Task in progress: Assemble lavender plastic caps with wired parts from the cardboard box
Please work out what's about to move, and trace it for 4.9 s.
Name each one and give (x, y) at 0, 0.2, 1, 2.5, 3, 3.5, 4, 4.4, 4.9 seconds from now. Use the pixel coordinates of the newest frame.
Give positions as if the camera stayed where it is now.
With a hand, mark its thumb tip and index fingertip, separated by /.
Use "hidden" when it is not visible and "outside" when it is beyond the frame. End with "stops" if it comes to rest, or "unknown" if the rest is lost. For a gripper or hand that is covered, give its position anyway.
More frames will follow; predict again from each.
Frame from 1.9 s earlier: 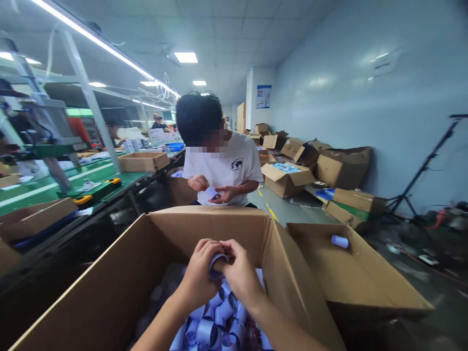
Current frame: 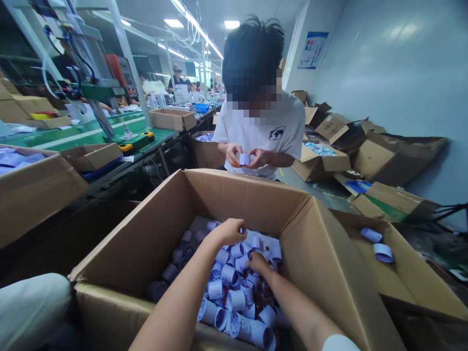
lavender plastic cap: (241, 230) (239, 230) (242, 224) (239, 228) (233, 207) (237, 211) (243, 212) stops
small red wired part: hidden hidden (269, 232) (258, 231) (285, 217) (268, 227) (269, 230) (263, 231) (260, 234)
left hand: (243, 237)/(246, 234) (239, 237)/(242, 233) (256, 237)/(255, 215) (266, 240)/(259, 239) (240, 221)/(241, 199) (248, 224)/(248, 205) (250, 229)/(251, 208) stops
right hand: (243, 260)/(244, 260) (243, 247)/(245, 251) (285, 200)/(277, 206) (263, 233)/(244, 231) (289, 220)/(280, 212) (267, 231)/(258, 224) (267, 235)/(261, 228) (259, 236)/(253, 231) (258, 240)/(252, 232)

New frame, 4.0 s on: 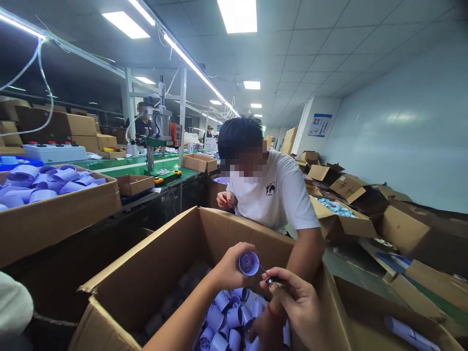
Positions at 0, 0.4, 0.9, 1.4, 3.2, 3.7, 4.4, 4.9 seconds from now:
lavender plastic cap: (249, 262) (250, 262) (250, 260) (256, 272) hidden outside stops
small red wired part: (271, 281) (265, 283) (262, 285) (264, 273) hidden hidden hidden hidden
lavender plastic cap: hidden hidden hidden hidden hidden hidden (250, 290) (262, 270)
left hand: (254, 280)/(257, 256) (255, 282)/(256, 254) (253, 278)/(256, 253) (257, 289)/(266, 268) (237, 299)/(243, 291) (232, 313)/(233, 305) (242, 308)/(247, 282) (256, 277)/(255, 272)
right hand: (268, 285)/(263, 278) (261, 286)/(256, 281) (260, 290)/(254, 282) (260, 276)/(257, 266) (339, 273)/(338, 261) unknown

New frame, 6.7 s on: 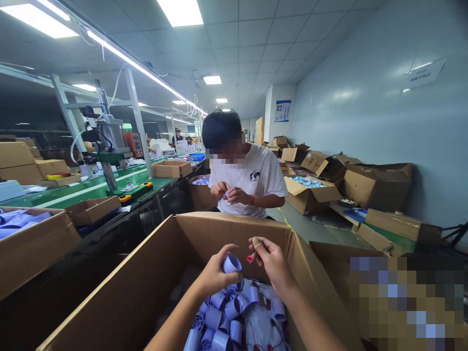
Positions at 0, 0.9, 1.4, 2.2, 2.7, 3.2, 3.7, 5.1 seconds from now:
lavender plastic cap: (232, 264) (233, 273) (232, 272) (228, 264) (217, 249) (219, 253) (230, 259) (233, 262)
small red wired part: (251, 257) (243, 264) (240, 261) (245, 246) (248, 265) (239, 269) (239, 259) hidden
left hand: (241, 278)/(240, 255) (245, 274)/(248, 268) (245, 265)/(245, 264) (239, 268)/(237, 254) (221, 256)/(220, 239) (224, 258)/(223, 242) (230, 260)/(234, 247) (234, 262)/(235, 253)
right hand: (253, 238)/(247, 242) (247, 243)/(242, 248) (253, 239)/(250, 238) (243, 253)/(241, 244) (255, 272)/(246, 257) (240, 278)/(235, 264) (233, 264)/(233, 254) (229, 261)/(232, 252)

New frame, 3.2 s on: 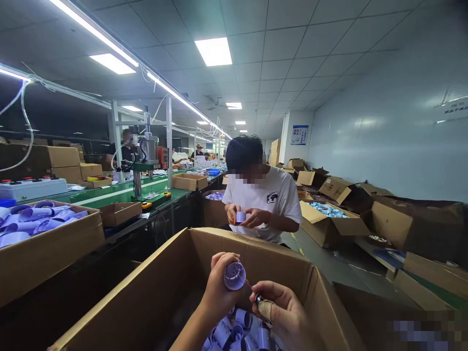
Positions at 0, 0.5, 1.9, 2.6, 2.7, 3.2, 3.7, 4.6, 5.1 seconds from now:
lavender plastic cap: (235, 276) (246, 285) (249, 289) (250, 291) (247, 289) (247, 287) (251, 297) (254, 292) (249, 289)
small red wired part: (258, 298) (257, 287) hidden hidden hidden hidden hidden hidden hidden
left hand: (240, 283)/(240, 264) (245, 286)/(250, 272) (250, 290)/(253, 279) (248, 286)/(252, 279) (250, 287)/(248, 273) (246, 288)/(251, 279) (255, 299)/(262, 289) (256, 307)/(262, 295) (253, 303)/(252, 285)
right hand: (260, 308)/(253, 291) (250, 291)/(250, 280) (246, 287)/(248, 277) (249, 283)/(249, 276) (251, 282)/(253, 276) (256, 295)/(243, 285) (262, 293)/(245, 286) (263, 299)/(246, 296) (250, 290)/(247, 284)

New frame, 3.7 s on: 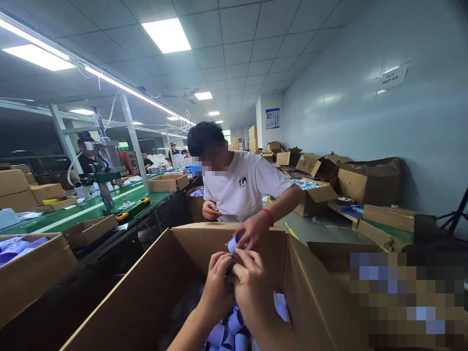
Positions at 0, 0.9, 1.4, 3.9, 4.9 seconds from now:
left hand: (234, 275)/(238, 265) (237, 281)/(240, 270) (235, 279)/(231, 264) (232, 290)/(235, 262) (233, 282)/(235, 283)
right hand: (240, 268)/(225, 266) (243, 273)/(228, 275) (232, 268)/(229, 265) (230, 278)/(227, 280) (238, 282)/(237, 291)

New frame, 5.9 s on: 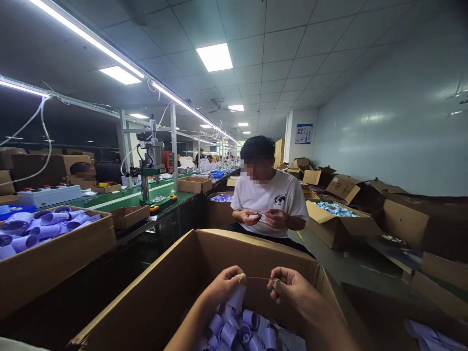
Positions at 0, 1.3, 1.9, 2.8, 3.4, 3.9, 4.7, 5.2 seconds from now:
lavender plastic cap: (236, 296) (240, 272) (245, 279) (254, 297) (255, 301) (249, 307) hidden hidden
small red wired part: (272, 284) (253, 299) (258, 283) (258, 291) hidden hidden hidden hidden
left hand: (247, 276)/(242, 283) (240, 285)/(245, 259) (243, 293)/(252, 266) (247, 315)/(257, 290) (242, 324)/(257, 304) unknown
right hand: (270, 281)/(271, 281) (247, 307)/(248, 301) (255, 289)/(248, 276) (262, 294)/(256, 281) (261, 303)/(257, 290) (260, 314)/(246, 288) (328, 294)/(328, 275) unknown

